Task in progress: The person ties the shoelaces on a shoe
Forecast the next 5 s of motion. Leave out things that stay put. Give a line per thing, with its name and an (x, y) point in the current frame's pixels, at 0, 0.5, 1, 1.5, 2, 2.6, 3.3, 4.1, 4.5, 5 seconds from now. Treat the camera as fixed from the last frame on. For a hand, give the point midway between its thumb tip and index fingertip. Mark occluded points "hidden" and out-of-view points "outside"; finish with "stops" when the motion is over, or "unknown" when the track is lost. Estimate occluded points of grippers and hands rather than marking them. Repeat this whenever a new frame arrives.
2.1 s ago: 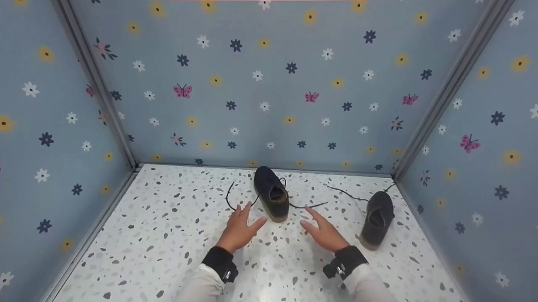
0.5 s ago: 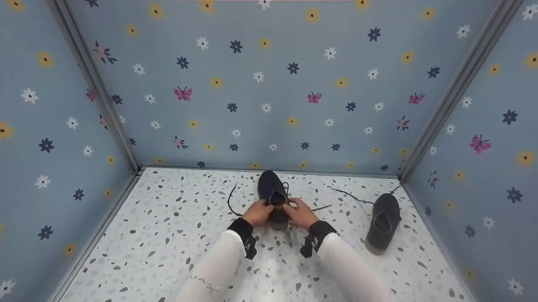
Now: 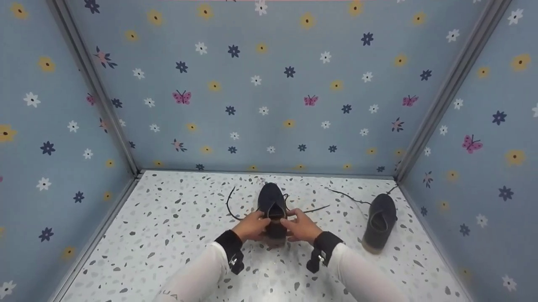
dark navy lace-up shoe: (273, 211) (273, 224) (275, 232) (274, 238) stops
left hand: (263, 214) (262, 227) (263, 237) (261, 244) (260, 249) (250, 235) (246, 231) (248, 236) (248, 230) (247, 224)
right hand: (278, 213) (277, 228) (279, 239) (278, 246) (279, 250) (288, 242) (299, 221) (301, 221) (300, 221) (304, 226)

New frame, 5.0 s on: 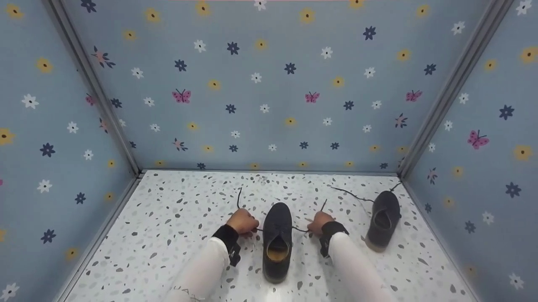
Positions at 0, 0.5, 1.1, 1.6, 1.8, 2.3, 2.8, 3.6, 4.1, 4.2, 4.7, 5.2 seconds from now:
left hand: (249, 223) (249, 215) (257, 201) (280, 199) (281, 206) (271, 210) (271, 209) (279, 216) stops
right hand: (307, 225) (305, 226) (316, 221) (316, 219) (319, 217) (318, 209) (309, 197) (301, 190) (292, 183) (291, 182) (284, 179) (293, 185)

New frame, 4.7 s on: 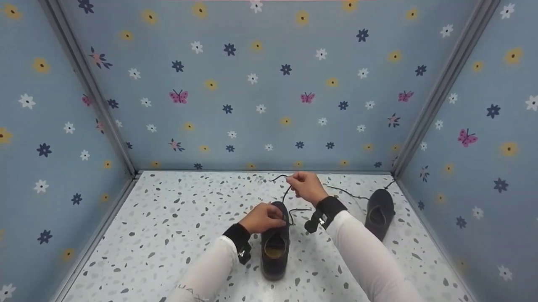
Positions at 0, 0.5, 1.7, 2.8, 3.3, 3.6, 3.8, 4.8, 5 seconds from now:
right hand: (281, 177) (290, 184) (287, 228) (304, 227) (311, 219) (317, 216) (319, 215) (299, 214) (296, 218)

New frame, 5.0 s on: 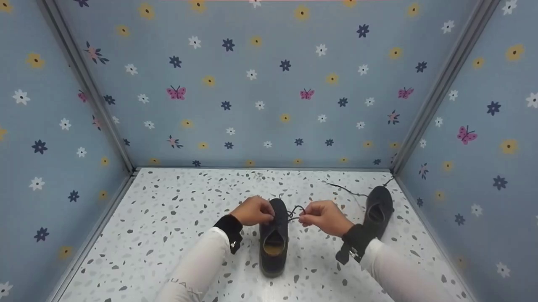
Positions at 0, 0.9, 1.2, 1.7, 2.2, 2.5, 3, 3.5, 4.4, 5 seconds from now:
right hand: (295, 215) (285, 224) (281, 228) (276, 229) (274, 226) (279, 229) (295, 222) (289, 216) (278, 210) (284, 211)

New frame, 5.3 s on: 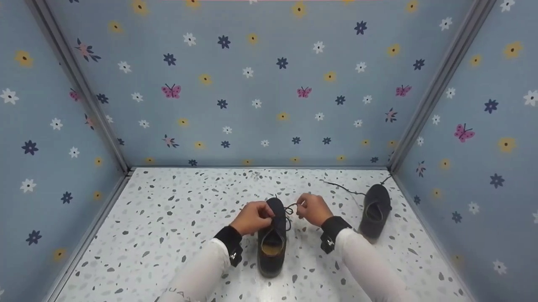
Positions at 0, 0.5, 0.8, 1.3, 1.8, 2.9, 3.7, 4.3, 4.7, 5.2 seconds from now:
left hand: (265, 215) (266, 211) (265, 210) (263, 199) (260, 195) (255, 194) (251, 190) (250, 192) (250, 193) (249, 198)
right hand: (291, 203) (292, 194) (292, 188) (294, 185) (290, 190) (290, 194) (287, 191) (298, 190) stops

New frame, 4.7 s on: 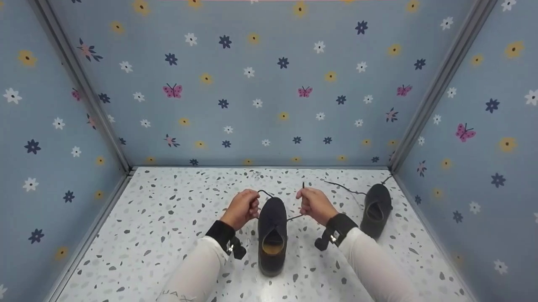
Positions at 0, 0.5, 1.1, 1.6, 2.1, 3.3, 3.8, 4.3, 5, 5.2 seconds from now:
left hand: (251, 192) (250, 197) (249, 200) (249, 202) (249, 202) (248, 197) (240, 195) (249, 211) stops
right hand: (294, 190) (297, 189) (299, 196) (300, 199) (300, 201) (299, 200) (298, 201) (298, 205) (300, 206) (301, 200)

